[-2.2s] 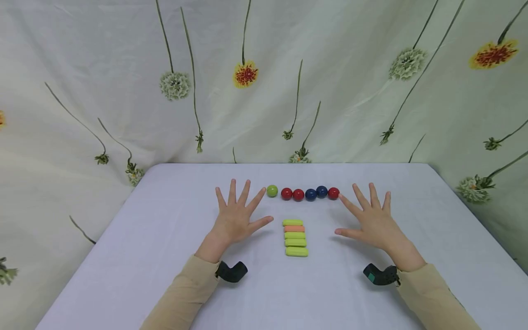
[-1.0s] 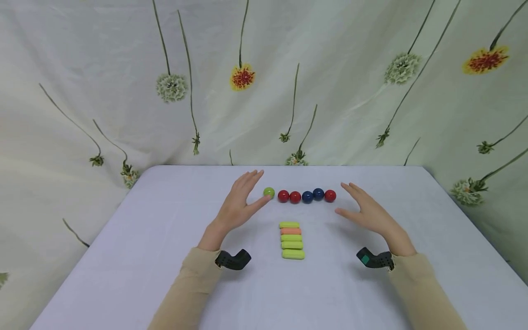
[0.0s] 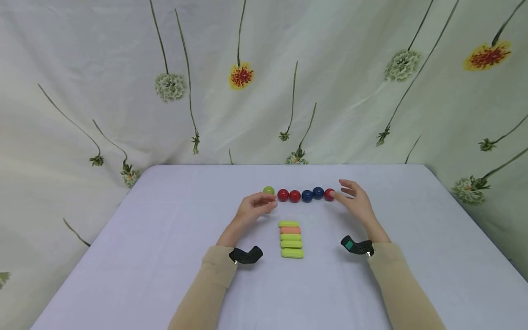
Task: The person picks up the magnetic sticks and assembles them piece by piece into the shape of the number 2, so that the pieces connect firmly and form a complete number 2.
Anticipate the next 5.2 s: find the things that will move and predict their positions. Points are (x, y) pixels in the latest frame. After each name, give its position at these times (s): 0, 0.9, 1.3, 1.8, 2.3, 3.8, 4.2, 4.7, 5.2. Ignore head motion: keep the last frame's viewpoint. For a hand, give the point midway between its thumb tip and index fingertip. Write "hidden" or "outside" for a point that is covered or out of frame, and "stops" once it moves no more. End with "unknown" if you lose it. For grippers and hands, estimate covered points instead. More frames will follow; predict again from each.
yellow-green magnetic stick: (289, 224) (289, 224) (290, 223) (291, 222) (289, 215) (293, 210) stops
red magnetic ball: (329, 194) (330, 194) (330, 195) (330, 195) (331, 196) (314, 210) stops
left hand: (265, 201) (272, 220) (275, 220) (276, 220) (274, 213) (278, 209) stops
right hand: (325, 186) (321, 193) (320, 192) (321, 193) (321, 194) (305, 209) stops

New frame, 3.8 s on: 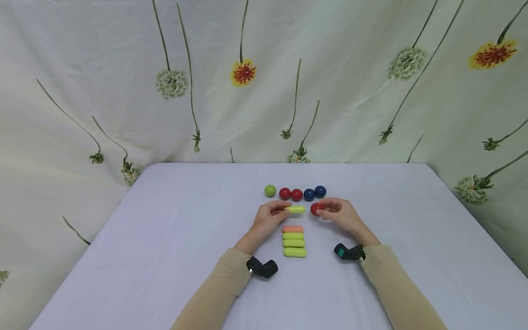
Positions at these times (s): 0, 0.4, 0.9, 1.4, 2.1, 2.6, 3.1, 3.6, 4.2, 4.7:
yellow-green magnetic stick: (295, 209) (296, 210) (296, 211) (297, 211) (298, 212) (299, 211) (303, 210) stops
left hand: (280, 208) (280, 208) (280, 209) (281, 210) (282, 210) (283, 209) (281, 207) (263, 194) (260, 187) (262, 187)

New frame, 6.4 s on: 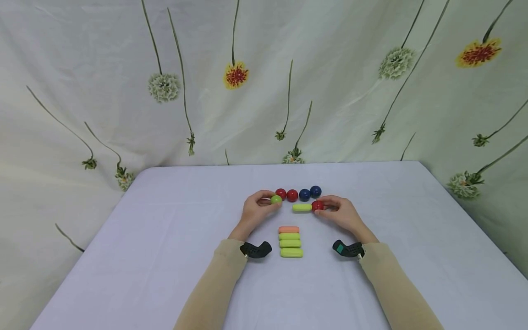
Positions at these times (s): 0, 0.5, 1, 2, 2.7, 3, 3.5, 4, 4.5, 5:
green magnetic ball: (276, 201) (280, 205) (282, 207) stops
left hand: (268, 199) (271, 203) (273, 206) stops

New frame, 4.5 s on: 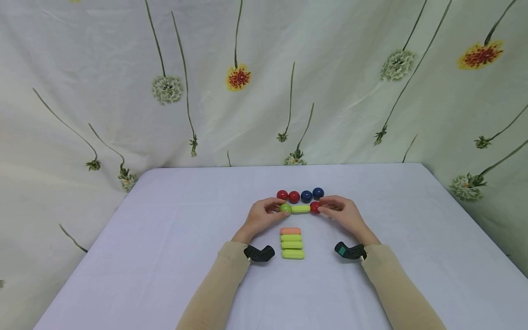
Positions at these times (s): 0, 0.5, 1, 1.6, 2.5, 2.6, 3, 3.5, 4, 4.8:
salmon-pink magnetic stick: (290, 231) (290, 231) (290, 231) (290, 231) (291, 231) (291, 230) (293, 228) (297, 224) (303, 224) (315, 222)
right hand: (309, 204) (310, 200) (300, 210) (288, 221) (284, 228) (284, 228) (285, 227) (289, 223) (296, 223) (307, 223)

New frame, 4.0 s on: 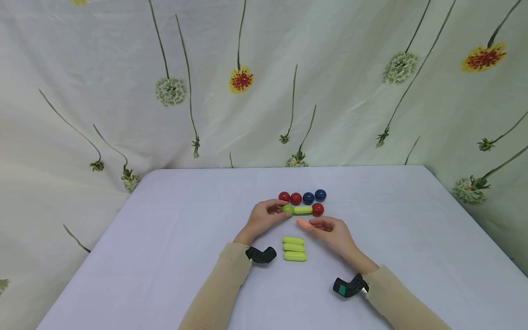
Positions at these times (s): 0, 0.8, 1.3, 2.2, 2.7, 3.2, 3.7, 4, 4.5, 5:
salmon-pink magnetic stick: (305, 225) (317, 223) (320, 221) stops
right hand: (298, 224) (309, 224) (312, 222) stops

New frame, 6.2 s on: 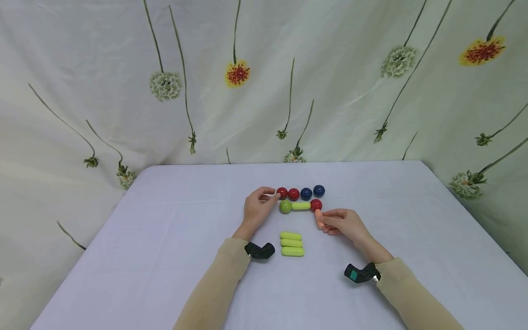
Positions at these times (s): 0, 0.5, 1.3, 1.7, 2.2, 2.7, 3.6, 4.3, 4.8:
red magnetic ball: (282, 193) (282, 193) (281, 192) (281, 192) (281, 193) (275, 190) (281, 202) (291, 211) (301, 217)
left hand: (268, 193) (270, 192) (272, 191) (271, 191) (270, 191) (263, 188) (268, 200) (280, 209) (288, 213)

